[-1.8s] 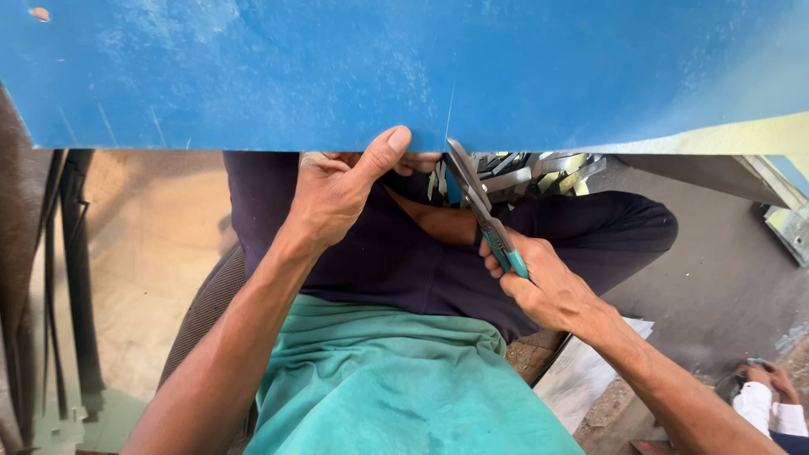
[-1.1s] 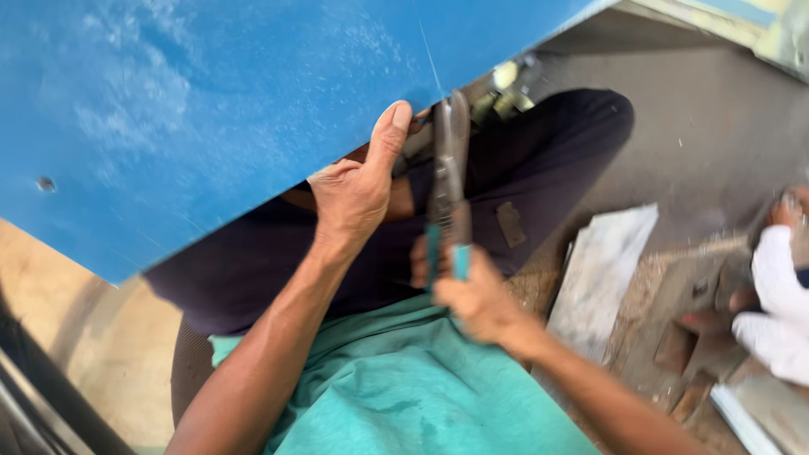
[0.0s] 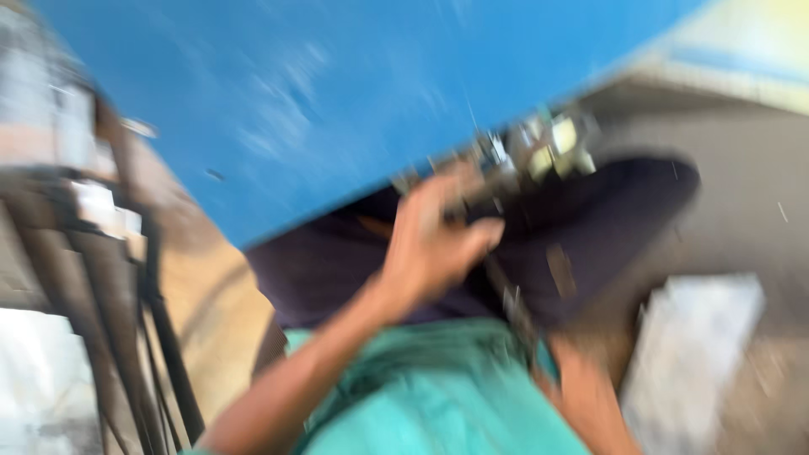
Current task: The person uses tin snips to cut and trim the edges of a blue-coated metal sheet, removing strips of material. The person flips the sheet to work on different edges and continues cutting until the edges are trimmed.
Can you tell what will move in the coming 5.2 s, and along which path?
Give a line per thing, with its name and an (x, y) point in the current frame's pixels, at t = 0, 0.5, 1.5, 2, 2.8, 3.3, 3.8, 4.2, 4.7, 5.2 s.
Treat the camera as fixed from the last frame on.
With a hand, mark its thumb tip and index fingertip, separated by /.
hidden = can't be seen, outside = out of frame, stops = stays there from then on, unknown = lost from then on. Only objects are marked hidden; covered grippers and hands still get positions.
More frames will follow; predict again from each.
blue-coated metal sheet: (341, 88) (482, 33) (373, 144) (374, 151) (377, 141) (379, 143) (367, 143) (377, 155) (407, 158) (486, 165)
teal-handled tin snips: (516, 310) (513, 363) (513, 363) (513, 363) (513, 363) (513, 363) (513, 363) (513, 363) (522, 359) (579, 355)
small brown metal template: (561, 270) (561, 222) (556, 275) hidden hidden hidden hidden hidden (530, 297) (530, 297)
left hand: (487, 228)/(471, 185) (259, 229)/(268, 232) (447, 231)/(451, 263) (460, 233)/(461, 253) (460, 213)/(461, 213) (457, 225)/(460, 241) (456, 220)/(457, 222) (460, 239)/(457, 243) (407, 207)/(407, 209) (556, 220)/(551, 220)
right hand: (549, 350)/(561, 345) (556, 205)/(546, 208) (555, 266)/(557, 249) (545, 246)/(526, 241) (543, 244)/(517, 241) (582, 223)/(571, 198) (549, 237)/(527, 225) (557, 236)/(548, 233) (533, 406)/(549, 362) (535, 382)/(520, 365)

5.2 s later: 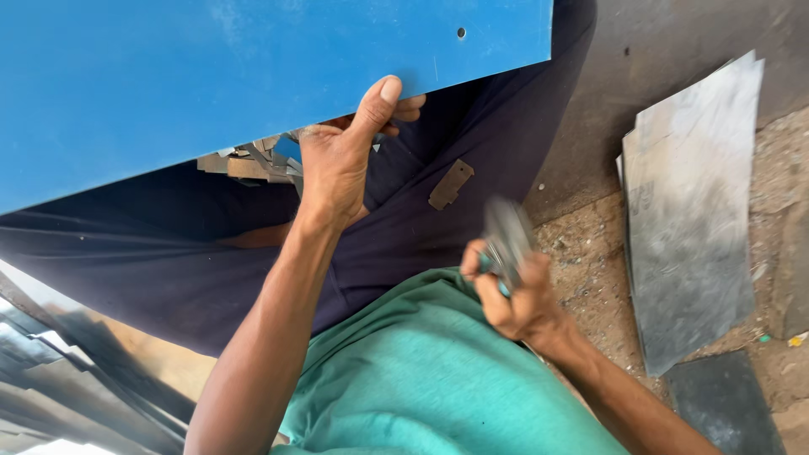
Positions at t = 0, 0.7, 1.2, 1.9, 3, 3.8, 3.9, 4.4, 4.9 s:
blue-coated metal sheet: (240, 73) (271, 100) (314, 86) (128, 184) (84, 227) (59, 184) (67, 171) (58, 144) (105, 156)
teal-handled tin snips: (506, 246) (459, 180) (429, 252) (218, 342) (197, 305) (271, 278) (256, 266) (198, 232) (219, 221)
wide blue metal strip: hidden hidden hidden hidden (156, 313) hidden hidden hidden (77, 336)
left hand: (390, 98)/(399, 96) (405, 118)/(413, 114) (257, 203)/(260, 183) (122, 339)/(135, 325) (169, 334)/(176, 332) outside (71, 286)/(127, 307) (10, 348)/(1, 316) outside/(15, 334)
right hand: (484, 287)/(466, 273) (453, 267)/(433, 245) (457, 290)/(440, 284) (333, 349)/(302, 315) (290, 299)/(289, 295) (339, 284)/(329, 286) (340, 270)/(328, 274) (308, 224)/(286, 209) (300, 209)/(307, 199)

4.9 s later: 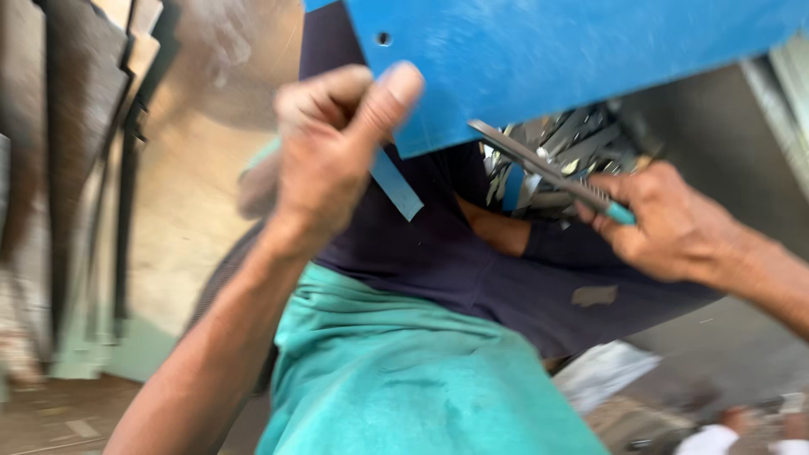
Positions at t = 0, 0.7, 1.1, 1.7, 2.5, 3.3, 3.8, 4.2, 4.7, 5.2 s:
blue-coated metal sheet: (556, 57) (586, 46) (597, 57) (528, 25) (512, 51) outside hidden hidden hidden hidden
teal-handled tin snips: (556, 177) (541, 236) (523, 258) (529, 216) (517, 210) (489, 256) (474, 281) stops
wide blue metal strip: (396, 185) (396, 185) (396, 185) (396, 185) (396, 185) (396, 185) (396, 185) (271, 172) hidden hidden
left hand: (413, 97)/(401, 120) (631, 170)/(626, 163) (612, 183)/(610, 180) (582, 174)/(578, 168) (486, 160)/(489, 138) outside outside (238, 163)/(273, 152) (459, 111)/(484, 99) (547, 231)/(573, 225)
right hand: (593, 218)/(590, 213) (544, 292)/(536, 239) (528, 297)/(521, 256) (515, 257)/(510, 253) (546, 279)/(538, 274) (468, 207)/(458, 250) (537, 254)/(508, 245) (506, 282)/(484, 267) outside outside

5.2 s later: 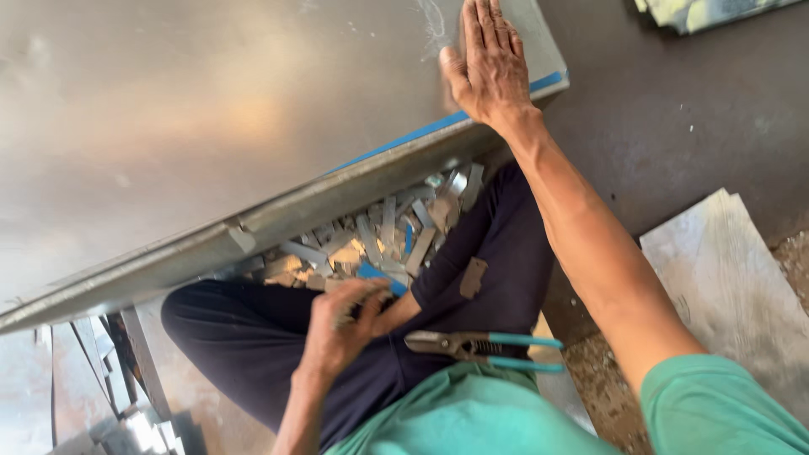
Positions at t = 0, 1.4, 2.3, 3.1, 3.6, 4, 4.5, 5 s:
teal-handled tin snips: (475, 348) (475, 348) (475, 348) (475, 348) (520, 334) (457, 263) (437, 246) (438, 234)
silver metal sheet with blue edge: (253, 114) (337, 182) (356, 171) (367, 178) (313, 261) (302, 254) (305, 250) (296, 258)
left hand: (383, 297)/(388, 283) (443, 181)/(478, 148) (431, 240)/(471, 155) (481, 210)/(473, 198) (301, 292)/(304, 283) (343, 299)/(352, 303) (344, 296)/(353, 293) (285, 289)/(290, 271)
right hand: (447, 54)/outside (498, 184)/(499, 177) (501, 185)/(507, 181) (520, 295)/(520, 266) (519, 341)/(505, 335) (499, 308)/(463, 283) (480, 288)/(457, 267) (482, 261)/(482, 258)

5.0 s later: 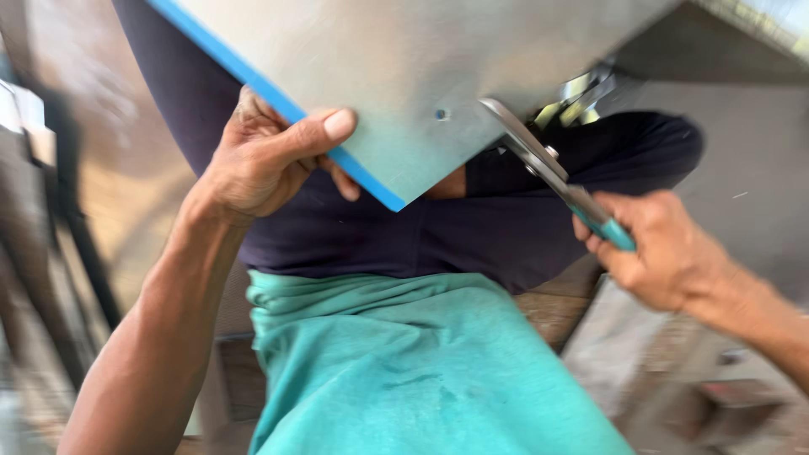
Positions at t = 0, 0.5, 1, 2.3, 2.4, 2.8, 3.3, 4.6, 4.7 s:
teal-handled tin snips: (551, 173) (562, 216) (543, 214) (607, 177) (618, 188) (562, 197) (561, 184) (576, 179) (578, 174)
silver metal sheet with blue edge: (411, 76) (508, 49) (524, 65) (459, 42) (454, 43) (516, 47) (505, 53) (547, 47) (552, 45)
left hand: (355, 117)/(364, 85) (582, 132)/(580, 148) (582, 148)/(580, 145) (516, 149)/(518, 143) (510, 139)/(514, 142) (628, 150)/(622, 141) (640, 136)/(630, 122) (522, 143)/(486, 62) (521, 141)/(483, 58)
right hand: (592, 247)/(587, 240) (515, 303)/(502, 241) (503, 281)/(493, 227) (575, 235)/(568, 228) (589, 255)/(582, 239) (517, 257)/(508, 219) (497, 254)/(493, 239) (627, 253)/(587, 205) (623, 245)/(583, 203)

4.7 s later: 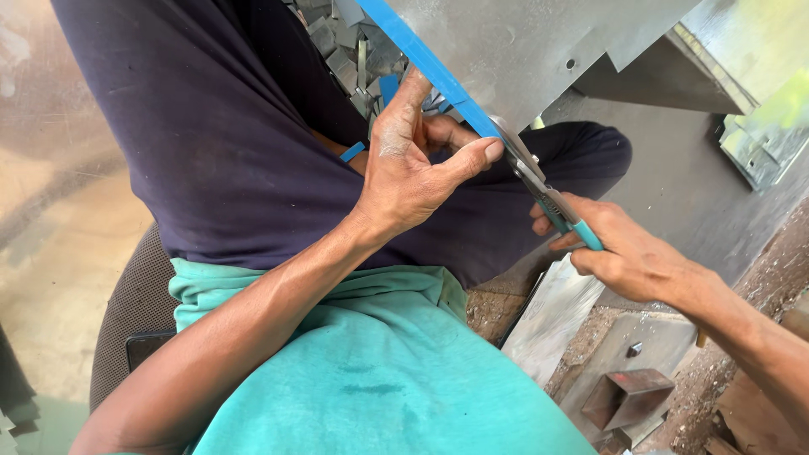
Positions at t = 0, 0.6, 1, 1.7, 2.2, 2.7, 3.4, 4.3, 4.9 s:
teal-handled tin snips: (541, 187) (531, 183) (540, 243) (514, 209) (523, 246) (531, 277) (498, 192) (513, 166) (497, 163)
silver metal sheet with blue edge: (525, 51) (521, 61) (446, 62) (426, 34) outside outside (427, 39) outside outside
narrow blue metal strip: hidden (481, 145) (467, 140) (590, 175) (530, 146) (518, 130) (515, 152) stops
left hand: (489, 147)/(455, 55) (480, 166)/(481, 125) (469, 133)/(470, 130) (571, 150)/(573, 143) (521, 139)/(521, 133) (501, 151)/(502, 148) (500, 92)/(499, 96) (559, 108)/(556, 91) (528, 71)/(517, 74)
right hand: (578, 262)/(541, 218) (570, 247)/(563, 242) (525, 296)/(508, 291) (471, 269)/(462, 250) (482, 299)/(472, 288) (482, 299)/(487, 289) (502, 272)/(479, 240) (453, 222)/(447, 205) (501, 243)/(505, 231)

